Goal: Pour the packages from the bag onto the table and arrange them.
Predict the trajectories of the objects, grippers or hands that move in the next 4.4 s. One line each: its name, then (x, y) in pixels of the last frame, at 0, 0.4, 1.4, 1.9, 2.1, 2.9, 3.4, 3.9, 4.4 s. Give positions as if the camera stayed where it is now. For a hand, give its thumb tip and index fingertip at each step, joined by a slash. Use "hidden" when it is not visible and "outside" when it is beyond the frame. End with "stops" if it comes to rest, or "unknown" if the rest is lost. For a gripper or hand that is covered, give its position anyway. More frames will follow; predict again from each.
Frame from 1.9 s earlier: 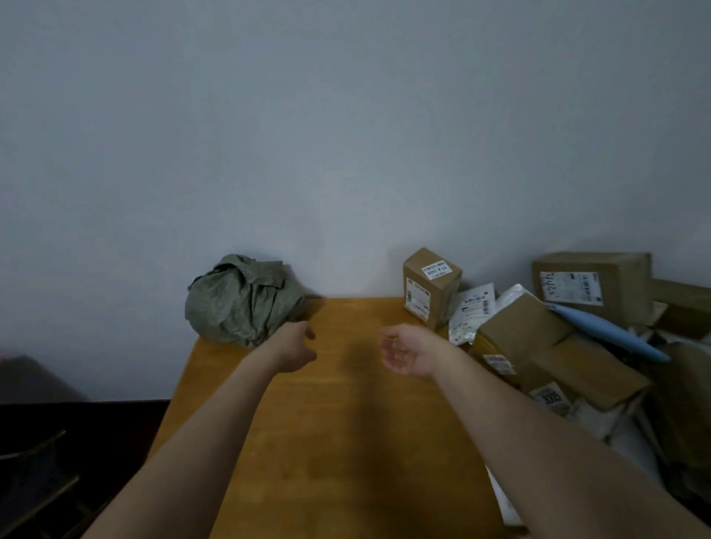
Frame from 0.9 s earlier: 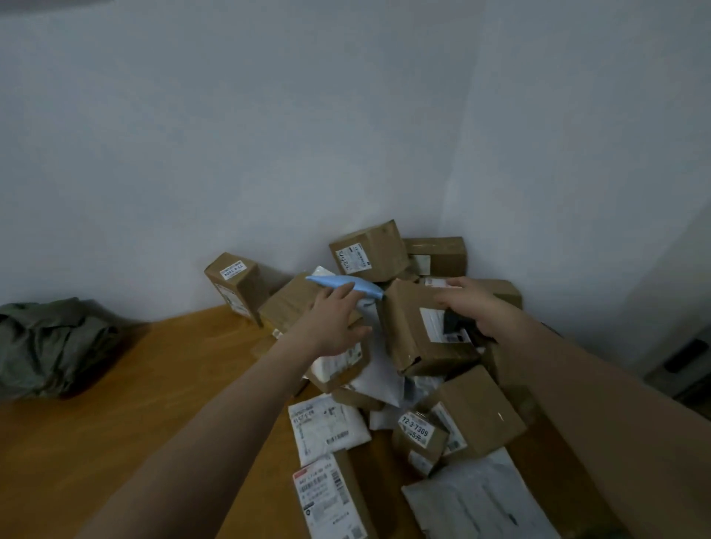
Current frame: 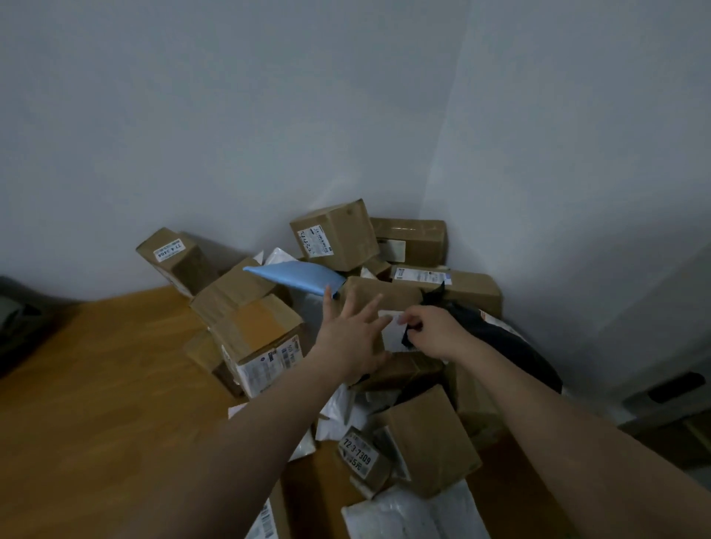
large flat cardboard box with white label: (387, 328) (366, 334) (238, 414) (206, 435) (203, 436) (149, 438) (132, 459) (101, 449) (101, 449)
black plastic mailer: (494, 339) (481, 334) (481, 334) (481, 334) (481, 334) (481, 334) (481, 334) (457, 334) (443, 340)
small white mailer marked 2005: hidden hidden (301, 366) (301, 366) (298, 414) (256, 387) (213, 374) stops
large white padded envelope: (328, 367) (328, 367) (305, 350) (268, 367) (273, 364) (216, 374) (216, 374) (214, 383) (303, 338)
small shiny white pouch: hidden hidden hidden hidden (327, 357) (327, 357) (314, 380) (326, 379) (348, 386)
left hand: (390, 349)/(393, 307) (345, 342)/(343, 305) (196, 387)/(173, 383) (212, 381)/(207, 351) (214, 395)/(210, 368) (202, 395)/(210, 379) (114, 386)/(110, 351) (276, 332)/(271, 304) (363, 320)/(355, 298)
right hand: (408, 330)/(397, 319) (363, 341)/(396, 285) (306, 349)/(331, 330) (272, 329)/(284, 302) (274, 369)/(302, 345) (262, 383)/(279, 363) (269, 352)/(280, 328) (419, 318)/(467, 313) (417, 290)/(430, 280)

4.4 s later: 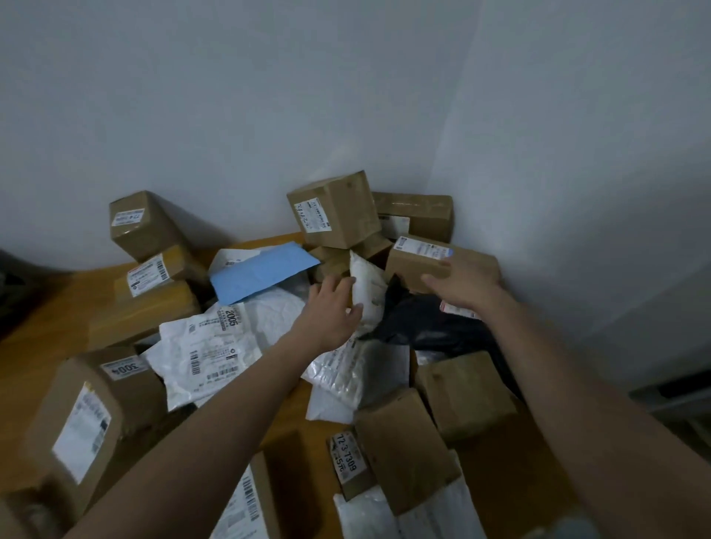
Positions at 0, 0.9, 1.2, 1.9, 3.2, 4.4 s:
black plastic mailer: (444, 325) (281, 287) (274, 287) (279, 291) (245, 298) (162, 321)
small white mailer marked 2005: (209, 353) (209, 353) (209, 353) (209, 353) (169, 344) (80, 372)
large white padded envelope: (272, 317) (272, 317) (272, 317) (272, 317) (272, 317) (132, 401)
large deep cardboard box: (334, 210) (334, 210) (334, 210) (292, 223) stops
small shiny white pouch: (342, 369) (307, 369) stops
puffy white mailer: (368, 289) (366, 297) (349, 298) stops
left hand: (360, 302)/(353, 278) (301, 301)/(275, 286) (284, 333)/(281, 301) (291, 209)/(289, 195) (205, 364)/(193, 330) (32, 426)/(23, 405)
right hand: (420, 272)/(435, 261) (389, 294)/(396, 276) (347, 327)/(339, 317) (339, 220)/(334, 210) (243, 335)/(249, 301) (149, 372)/(177, 334)

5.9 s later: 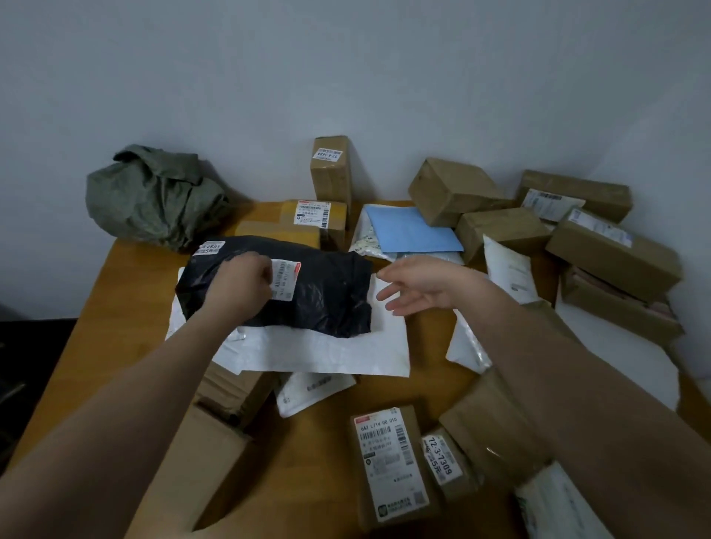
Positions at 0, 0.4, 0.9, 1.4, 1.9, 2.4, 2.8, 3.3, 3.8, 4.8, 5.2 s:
large flat cardboard box with white label: (233, 391) (233, 391) (233, 391) (233, 391) (233, 391) (233, 391) (233, 391) (233, 391) (200, 379) (40, 355) (40, 355)
black plastic mailer: (278, 286) (269, 281) (269, 281) (269, 281) (269, 281) (269, 281) (269, 281) (269, 281) (269, 281) (163, 325) (96, 302)
large white padded envelope: (322, 339) (348, 337) (302, 328) (302, 328) (302, 328) (302, 328) (302, 328) (302, 328) (302, 328) (291, 307) (280, 313)
cube cardboard box with orange tape: (200, 467) (200, 467) (200, 467) (200, 467) (200, 467) (200, 467) (200, 467) (192, 479) (195, 464) stops
plain brown cardboard box: (500, 428) (500, 428) (491, 424) (450, 353) (439, 352) (435, 372) (430, 371) (368, 388) (356, 396) (364, 396) (364, 396)
small cardboard box marked 72-3-7309: (448, 463) (448, 463) (448, 463) (448, 463) (448, 463) (441, 449) (426, 475) stops
flat cardboard box with long label: (393, 465) (393, 465) (393, 465) (393, 465) (393, 465) (364, 499) (333, 478) (316, 486) stops
white plastic mailer with printed text: (558, 506) (558, 506) (558, 506) (558, 506) (552, 493) (519, 456) (482, 432) stops
left hand: (258, 277)/(266, 281) (383, 304)/(393, 308) (583, 451)/(541, 366) (499, 403)/(494, 328) (480, 413)/(467, 409) (394, 463)/(399, 436) (307, 415)/(314, 401) (226, 418)/(196, 387) (204, 383)/(163, 354) (148, 331)/(132, 332) (51, 313)/(51, 294)
right hand: (377, 277)/(378, 277) (452, 295)/(446, 292) (583, 371)/(578, 384) (568, 416)/(561, 413) (534, 461)/(553, 459) (459, 420)/(457, 414) (429, 376)/(436, 370) (388, 334)/(398, 320) (348, 319)/(372, 309) (194, 321)/(203, 302) (254, 287)/(268, 271)

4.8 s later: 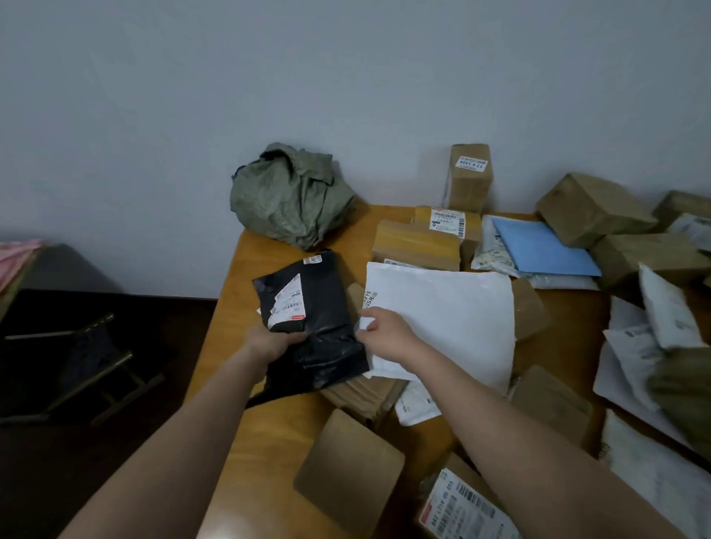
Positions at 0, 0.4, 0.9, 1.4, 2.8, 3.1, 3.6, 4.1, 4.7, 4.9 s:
large flat cardboard box with white label: (367, 383) (367, 383) (290, 346) (322, 357) (373, 375) stops
black plastic mailer: (306, 325) (250, 297) (247, 369) (246, 344) (252, 309) stops
small white mailer marked 2005: (311, 312) (311, 312) (311, 312) (311, 312) (311, 283) (284, 317) (229, 418) (235, 426) (214, 427) (214, 427)
left hand: (310, 332)/(288, 331) (225, 306)/(222, 287) (232, 349)/(236, 333) (226, 365)/(254, 316) (254, 307)/(252, 289) (258, 316)/(263, 315) (192, 422)/(191, 412) (199, 391)/(196, 387) (193, 374)/(177, 349) (201, 363)/(180, 360)
right hand: (358, 329)/(358, 308) (414, 299)/(420, 283) (300, 352)/(287, 336) (309, 345)/(304, 343) (346, 274)/(346, 261) (315, 302)/(310, 287) (252, 386)/(274, 381) (258, 399)/(281, 391) (244, 389)/(252, 388) (294, 347)/(288, 338)

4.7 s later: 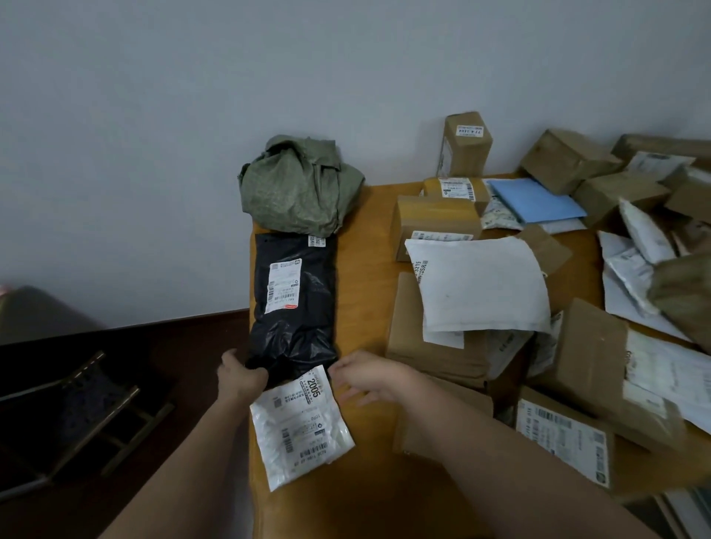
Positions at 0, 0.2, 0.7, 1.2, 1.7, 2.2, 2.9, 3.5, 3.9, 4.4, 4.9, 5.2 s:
large flat cardboard box with white label: (439, 333) (439, 333) (439, 333) (439, 333) (444, 325) (396, 302) (383, 316) stops
large white padded envelope: (480, 284) (480, 284) (468, 286) (437, 271) (542, 221) stops
cube cardboard box with orange tape: (439, 420) (439, 420) (439, 420) (439, 420) (439, 420) (439, 420) (439, 420) (366, 483) (379, 467) (396, 430) (340, 521) (295, 499)
left hand: (261, 375)/(233, 356) (268, 363)/(240, 366) (393, 299)/(381, 298) (383, 276)/(390, 282) (407, 294)/(384, 305) (354, 315)/(364, 327) (385, 363)/(380, 394) (365, 407)/(339, 434) (350, 442)/(337, 461) (367, 435)/(370, 450) (307, 465)/(284, 521) (253, 466)/(245, 520)
right hand: (328, 374)/(328, 373) (368, 323)/(357, 316) (540, 288)/(563, 287) (521, 246)/(516, 248) (500, 304)/(494, 314) (463, 302)/(456, 297) (448, 365)/(448, 366) (393, 420)/(388, 408) (404, 424)/(406, 430) (437, 422)/(434, 425) (386, 490)/(397, 507) (358, 499)/(349, 494)

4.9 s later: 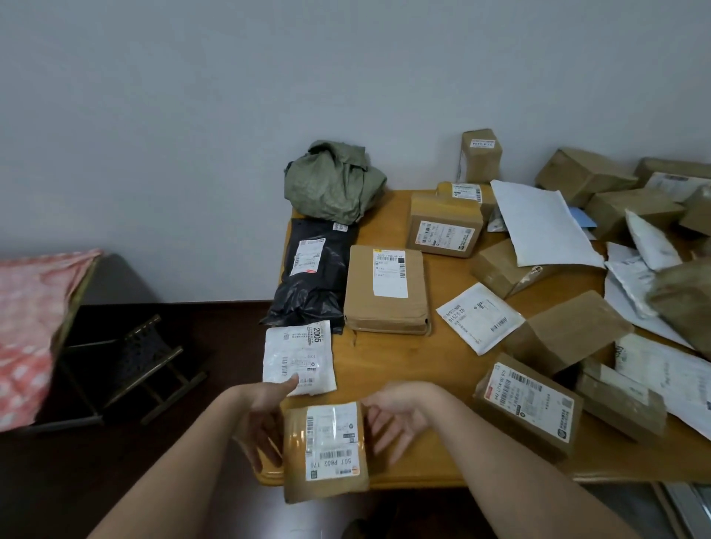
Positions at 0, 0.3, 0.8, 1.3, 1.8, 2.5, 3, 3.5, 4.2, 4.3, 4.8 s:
large flat cardboard box with white label: (387, 289) (387, 289) (387, 289) (384, 289) (398, 293) (404, 282) (404, 282) (404, 282) (401, 297) (400, 299) (388, 300)
cube cardboard box with orange tape: (325, 450) (291, 428) (295, 421) (295, 421) hidden hidden hidden hidden hidden hidden hidden
medium cardboard box with yellow tape: (444, 224) (444, 224) (444, 224) (444, 224) (444, 224) (439, 219) (404, 216) (411, 231) (405, 238) stops
left hand: (301, 377)/(279, 427) (261, 371)/(248, 420) (258, 333)/(249, 358) (354, 286)/(343, 299) (364, 281)/(362, 297) (420, 224)/(405, 215) (378, 202)/(359, 206) (377, 201)/(364, 212) (364, 242)/(355, 260) (361, 249)/(349, 266) (350, 241)/(352, 257)
right hand: (361, 405)/(371, 428) (338, 409)/(333, 412) (367, 355)/(366, 355) (443, 302)/(439, 304) (440, 284)/(441, 292) (460, 220)/(471, 218) (449, 194)/(454, 186) (449, 204)/(449, 205) (429, 255)/(433, 271) (423, 260)/(423, 272) (438, 254)/(446, 255)

